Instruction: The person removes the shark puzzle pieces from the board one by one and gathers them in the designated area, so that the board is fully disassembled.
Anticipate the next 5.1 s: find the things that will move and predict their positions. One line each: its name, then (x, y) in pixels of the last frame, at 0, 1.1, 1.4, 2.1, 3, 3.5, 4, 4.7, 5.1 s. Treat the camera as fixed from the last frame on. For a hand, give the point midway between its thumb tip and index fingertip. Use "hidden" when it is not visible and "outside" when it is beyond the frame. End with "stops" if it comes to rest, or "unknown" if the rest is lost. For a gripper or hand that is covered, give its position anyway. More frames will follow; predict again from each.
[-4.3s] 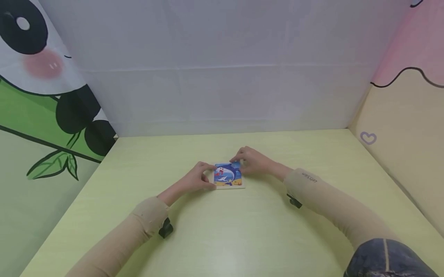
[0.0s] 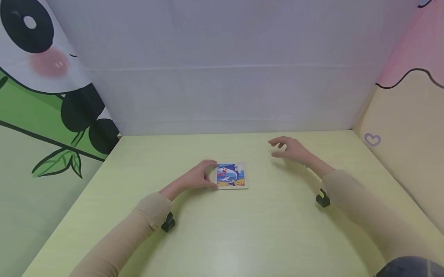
dark blue edge puzzle piece: (230, 167) (230, 167) (230, 167) (231, 167) (231, 167) (231, 167) (231, 167) (234, 164) (247, 159)
right hand: (264, 148) (230, 164) (228, 165) (228, 164) (228, 166) (228, 165) (229, 165) (232, 162) (244, 157)

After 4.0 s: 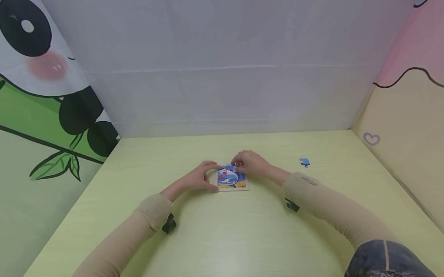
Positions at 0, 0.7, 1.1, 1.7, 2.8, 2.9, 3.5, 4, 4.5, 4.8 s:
dark blue edge puzzle piece: (230, 168) (233, 165) (246, 160) (264, 152) (280, 160) (281, 160) (285, 161) stops
right hand: (228, 166) (231, 163) (243, 157) (261, 149) (276, 155) (276, 156) (281, 157) (282, 157) (280, 161) (280, 161)

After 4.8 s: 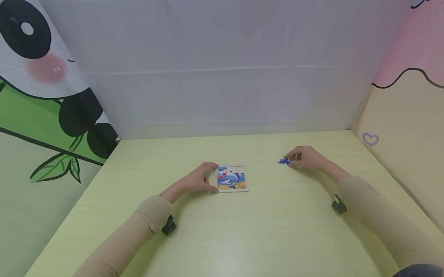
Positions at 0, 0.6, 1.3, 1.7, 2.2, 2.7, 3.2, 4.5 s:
right hand: (280, 161) (281, 162) (265, 157) (242, 158) (225, 168) (221, 174) (220, 172) (219, 168)

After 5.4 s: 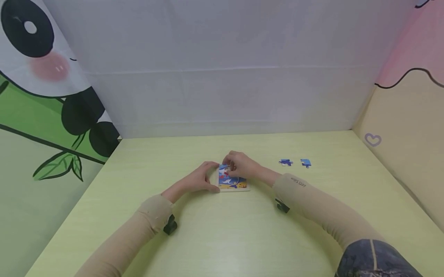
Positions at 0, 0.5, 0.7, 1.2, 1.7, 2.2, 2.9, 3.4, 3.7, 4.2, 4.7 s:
blue and white corner puzzle piece: (223, 168) (224, 168) (223, 168) (223, 168) (225, 168) (235, 167) (258, 164) (267, 164) stops
right hand: (219, 169) (219, 169) (219, 169) (219, 170) (221, 169) (231, 167) (252, 163) (260, 163) stops

